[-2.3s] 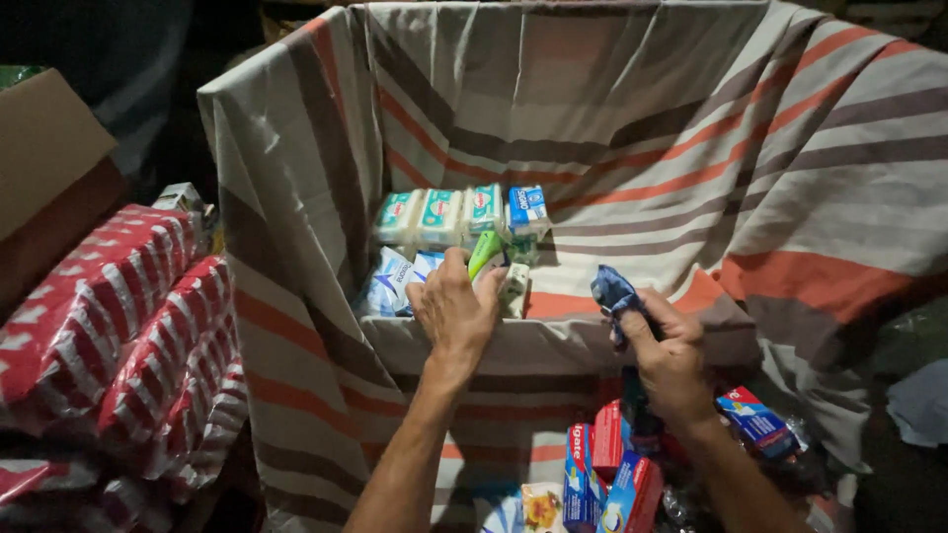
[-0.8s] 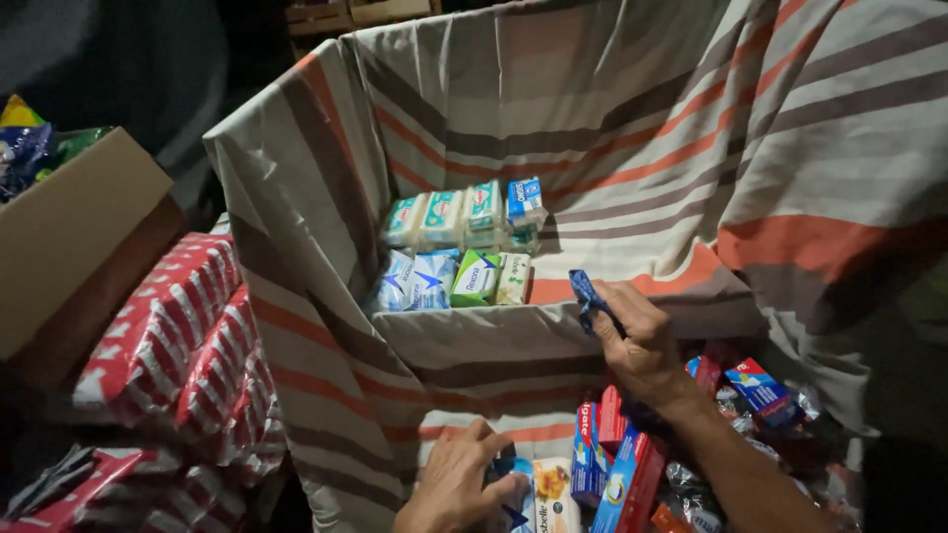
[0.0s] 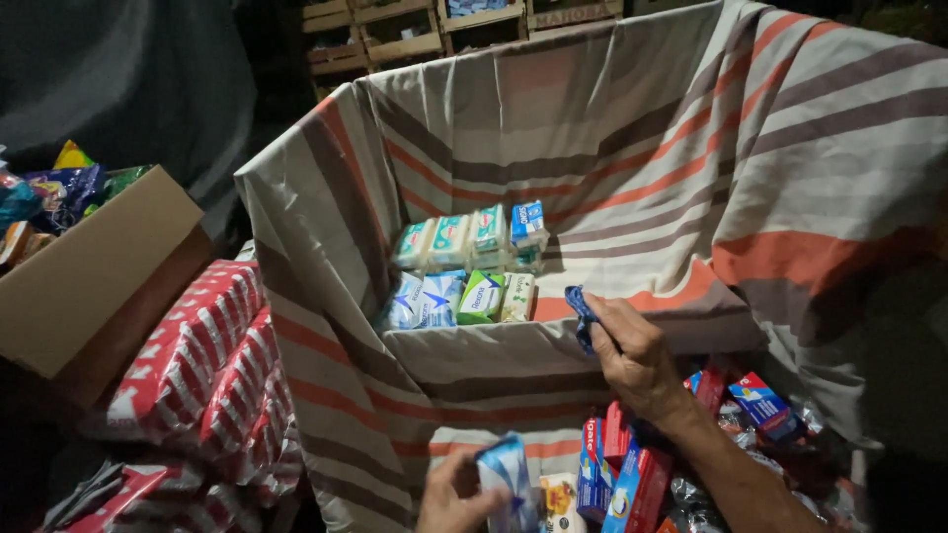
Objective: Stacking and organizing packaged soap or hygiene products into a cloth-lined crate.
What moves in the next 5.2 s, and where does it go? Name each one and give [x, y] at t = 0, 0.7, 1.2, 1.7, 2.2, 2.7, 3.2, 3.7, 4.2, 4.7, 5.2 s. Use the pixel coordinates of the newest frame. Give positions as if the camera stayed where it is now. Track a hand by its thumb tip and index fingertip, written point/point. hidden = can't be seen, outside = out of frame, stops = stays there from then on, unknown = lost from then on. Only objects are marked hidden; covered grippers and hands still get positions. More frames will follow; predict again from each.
blue wiping rag: [584, 315] [594, 299] [517, 317] [507, 309] [505, 277] [509, 277] [528, 260] [521, 255] [510, 290] [510, 335] [508, 318]
blue and white Rexona soap pack: [508, 483] [519, 289] [499, 281] [496, 280] [494, 297] [504, 301] [487, 291] [484, 294] [482, 294] [493, 292] [490, 282]
left hand: [509, 490]/[497, 455] [496, 261]/[521, 259] [481, 249]/[521, 266] [481, 246]/[519, 267] [484, 244]/[517, 275] [488, 253]/[523, 278] [475, 238]/[516, 267] [469, 237]/[512, 270] [472, 243]/[512, 275] [462, 256]/[518, 264] [471, 247]/[515, 243]
right hand: [593, 325]/[584, 294] [612, 301]/[599, 280] [521, 327]/[506, 315] [506, 321]/[491, 316] [508, 276]/[487, 265] [518, 293]/[492, 277] [535, 269]/[521, 248] [528, 267]/[512, 242] [522, 299]/[495, 285] [524, 353]/[500, 326] [520, 342]/[493, 327]

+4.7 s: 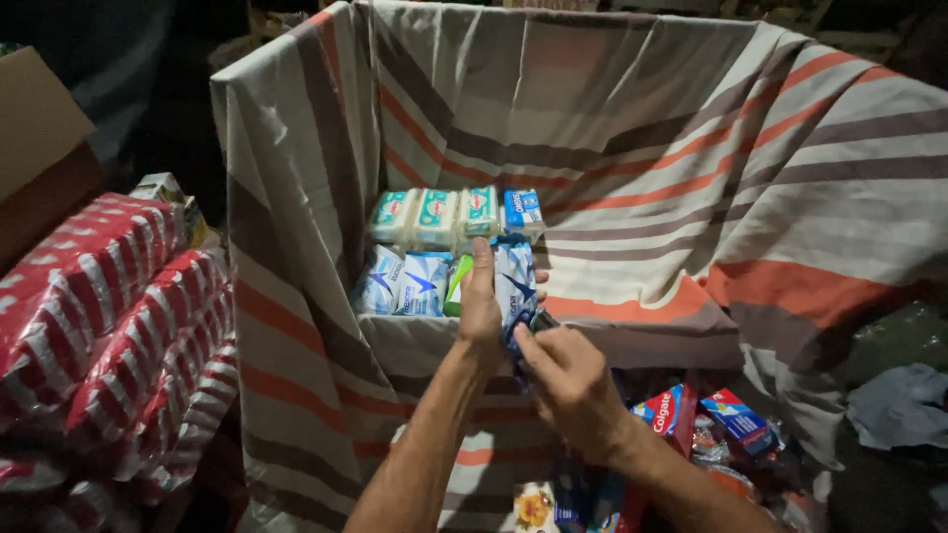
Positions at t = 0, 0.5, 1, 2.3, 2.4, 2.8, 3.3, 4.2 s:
blue wiping rag: [526, 338] [526, 319] [544, 276] [555, 255] [560, 252] [595, 232] [536, 271] [563, 257]
blue and white Rexona soap pack: [515, 289] [520, 278] [529, 294] [550, 302] [551, 305] [568, 281] [555, 313] [551, 298]
left hand: [475, 241]/[532, 258] [492, 233]/[536, 235] [521, 244]/[517, 230] [551, 286]/[521, 225] [559, 285]/[522, 225] [579, 300]/[579, 285] [560, 310]/[563, 305] [532, 272]/[554, 275]
right hand: [536, 359]/[519, 327] [535, 347]/[508, 327] [556, 296]/[535, 258] [552, 256]/[549, 250] [560, 252]/[556, 252] [595, 222]/[589, 225] [545, 266]/[536, 249] [571, 261]/[569, 245]

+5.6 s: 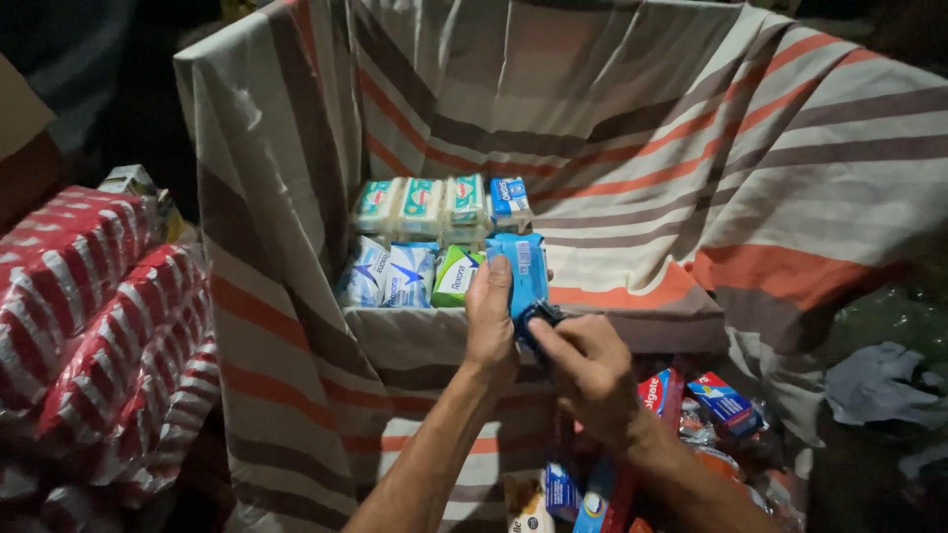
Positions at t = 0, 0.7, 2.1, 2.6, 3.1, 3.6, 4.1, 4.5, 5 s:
blue wiping rag: [536, 324] [521, 321] [570, 285] [607, 284] [617, 274] [565, 278] [544, 299] [589, 263] [565, 266]
blue and white Rexona soap pack: [520, 275] [517, 274] [555, 314] [582, 303] [586, 300] [543, 304] [539, 321] [550, 306] [541, 308]
left hand: [499, 257]/[522, 260] [498, 259]/[515, 256] [558, 290]/[550, 274] [601, 323]/[575, 264] [592, 342]/[564, 264] [549, 285]/[554, 255] [533, 273]/[560, 281] [543, 272]/[576, 275] [529, 273]/[552, 245]
right hand: [551, 343]/[535, 323] [538, 337]/[521, 341] [557, 271]/[564, 282] [591, 251]/[602, 291] [626, 232]/[611, 257] [571, 267]/[558, 255] [543, 278]/[536, 264] [588, 246]/[590, 237] [584, 287]/[566, 255]

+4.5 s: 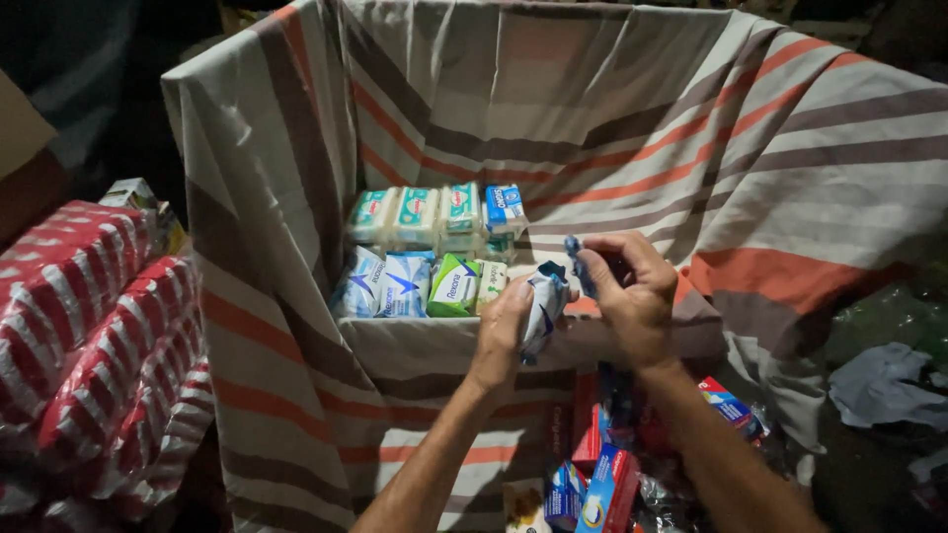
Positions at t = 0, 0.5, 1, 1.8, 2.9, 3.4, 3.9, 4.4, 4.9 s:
blue wiping rag: [581, 266] [555, 270] [553, 325] [553, 319] [571, 322] [546, 328] [559, 331] [524, 327] [517, 345]
blue and white Rexona soap pack: [542, 311] [534, 313] [522, 305] [521, 304] [527, 314] [516, 313] [521, 294] [531, 299] [520, 303]
left hand: [534, 277]/[567, 280] [521, 278]/[544, 250] [495, 266]/[545, 271] [494, 264]/[542, 262] [493, 268]/[503, 288] [481, 272]/[499, 275] [506, 277]/[503, 252] [510, 269]/[540, 258] [496, 266]/[532, 258]
right hand: [579, 250]/[582, 240] [574, 292]/[556, 260] [563, 339]/[553, 326] [558, 336]/[543, 322] [572, 314]/[562, 295] [547, 335]/[536, 317] [558, 347]/[555, 345] [533, 334]/[522, 322] [533, 359]/[517, 350]

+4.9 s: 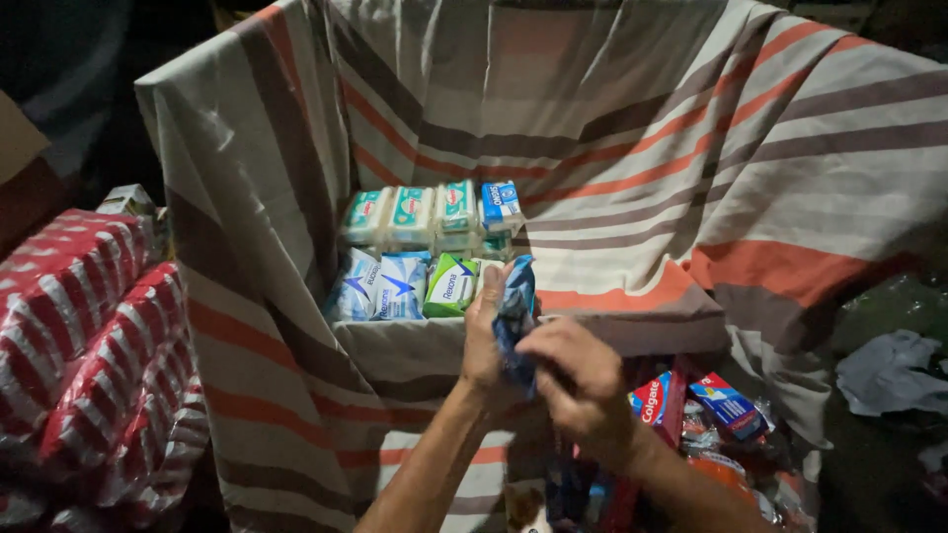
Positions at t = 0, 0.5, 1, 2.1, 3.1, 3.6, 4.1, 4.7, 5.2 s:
blue wiping rag: [514, 346] [545, 274] [530, 274] [553, 291] [536, 354] [590, 293] [552, 321] [584, 286] [590, 331]
blue and white Rexona soap pack: [517, 303] [525, 328] [521, 331] [530, 312] [511, 305] [529, 308] [523, 308] [554, 330] [493, 279]
left hand: [490, 266]/[528, 257] [534, 288]/[554, 269] [525, 275]/[554, 264] [513, 275]/[553, 263] [510, 281]/[517, 249] [527, 270]/[535, 276] [510, 275]/[516, 287] [558, 303]/[555, 295] [478, 241]/[473, 266]
right hand: [530, 360]/[514, 352] [564, 275]/[548, 270] [531, 321]/[537, 293] [554, 312]/[546, 307] [531, 377]/[525, 362] [592, 287]/[587, 280] [548, 334]/[551, 330] [579, 282]/[582, 274] [590, 332]/[596, 330]

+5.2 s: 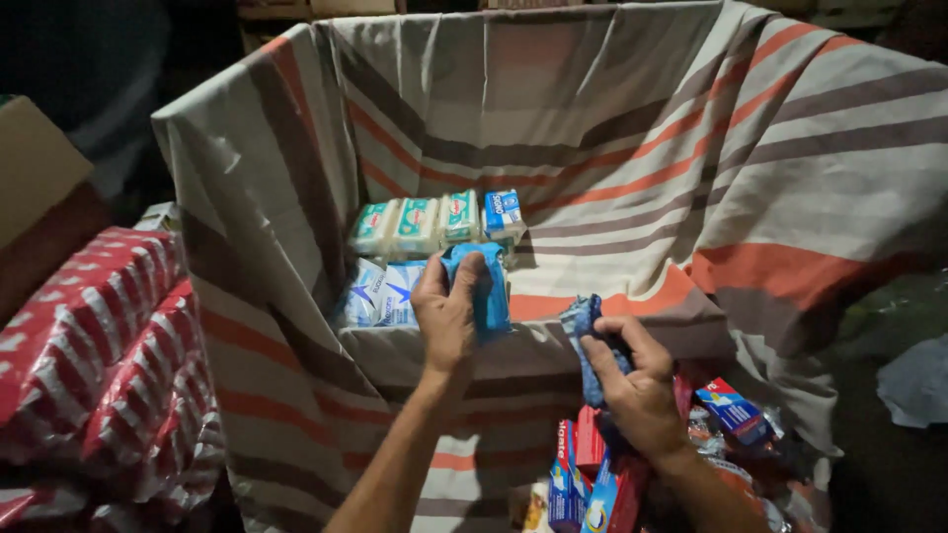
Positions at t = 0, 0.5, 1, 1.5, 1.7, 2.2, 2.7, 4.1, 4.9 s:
blue wiping rag: [587, 341] [588, 346] [586, 349] [586, 348] [592, 346] [595, 343] [592, 348] [559, 359] [507, 252]
blue and white Rexona soap pack: [483, 290] [500, 271] [520, 300] [523, 303] [523, 303] [523, 303] [523, 303] hidden hidden
white and orange soap pack: [533, 509] [533, 509] [533, 509] [533, 509] [533, 509] [533, 509] outside [517, 267] [493, 278]
left hand: [473, 253]/[470, 277] [509, 232]/[493, 219] [527, 278]/[527, 263] [526, 283]/[511, 282] [522, 281]/[511, 278] [553, 492]/[531, 460] outside/[518, 499] [493, 236]/[536, 240] [480, 234]/[514, 244]
right hand: [587, 341]/[593, 339] [587, 346]/[591, 340] [580, 351]/[587, 347] [583, 349]/[588, 343] [591, 346]/[596, 339] [596, 341]/[601, 337] [591, 345]/[596, 343] [570, 360]/[565, 353] [515, 254]/[506, 249]

